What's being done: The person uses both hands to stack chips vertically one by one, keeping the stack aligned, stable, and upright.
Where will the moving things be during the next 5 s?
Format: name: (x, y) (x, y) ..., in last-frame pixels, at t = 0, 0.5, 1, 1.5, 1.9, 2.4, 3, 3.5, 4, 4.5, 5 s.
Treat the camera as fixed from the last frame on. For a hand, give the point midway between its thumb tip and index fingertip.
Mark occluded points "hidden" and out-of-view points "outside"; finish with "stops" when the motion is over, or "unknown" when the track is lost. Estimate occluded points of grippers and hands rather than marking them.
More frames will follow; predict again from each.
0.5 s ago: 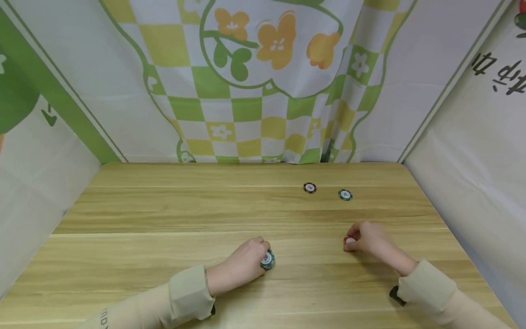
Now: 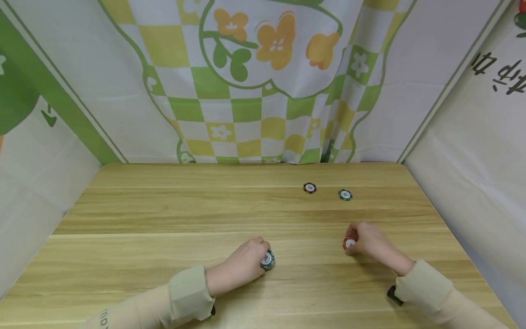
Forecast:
red poker chip: (350, 244) (340, 251) (325, 248) (311, 248) (299, 247) (285, 248) (275, 255) (271, 256) (267, 257) stops
right hand: (337, 244) (332, 243) (318, 241) (305, 240) (296, 240) (283, 241) (273, 248) (269, 250) (266, 251) (265, 252) (270, 241)

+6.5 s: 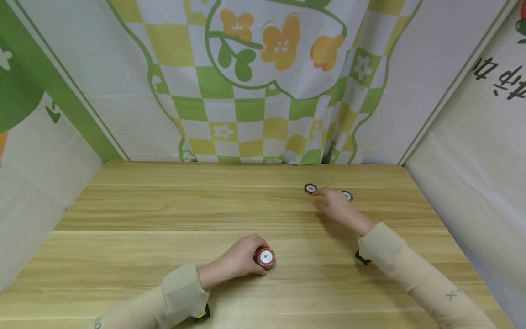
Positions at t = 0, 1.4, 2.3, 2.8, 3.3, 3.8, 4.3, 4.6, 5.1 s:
green poker chip: (348, 196) (344, 195) (343, 206) (334, 217) (323, 224) (311, 229) (299, 234) (293, 237) (283, 242)
right hand: (306, 198) (333, 194) (331, 204) (325, 210) (315, 216) (305, 221) (293, 226) (287, 229) (278, 234)

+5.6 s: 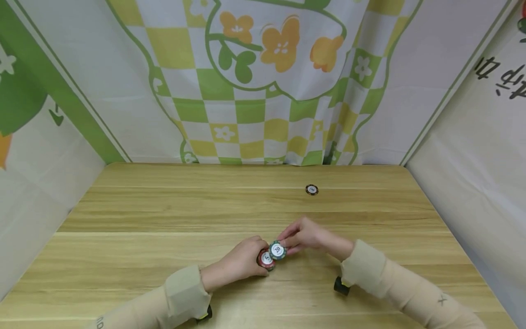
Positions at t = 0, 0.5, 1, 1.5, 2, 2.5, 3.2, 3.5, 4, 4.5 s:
green poker chip: (278, 249) (272, 255) (269, 257) stops
right hand: (273, 241) (269, 247) (265, 248) (267, 244) (274, 227) (284, 210) (298, 193) (300, 191) (301, 193) (302, 200)

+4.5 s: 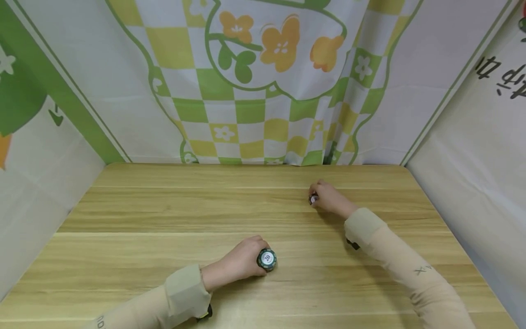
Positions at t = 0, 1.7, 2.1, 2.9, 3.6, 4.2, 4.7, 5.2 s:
black poker chip: (313, 199) (299, 230) (291, 235) (276, 248) (270, 256) stops
right hand: (303, 200) (292, 224) (285, 227) (272, 240) (268, 248) (266, 249) (265, 249) (274, 242)

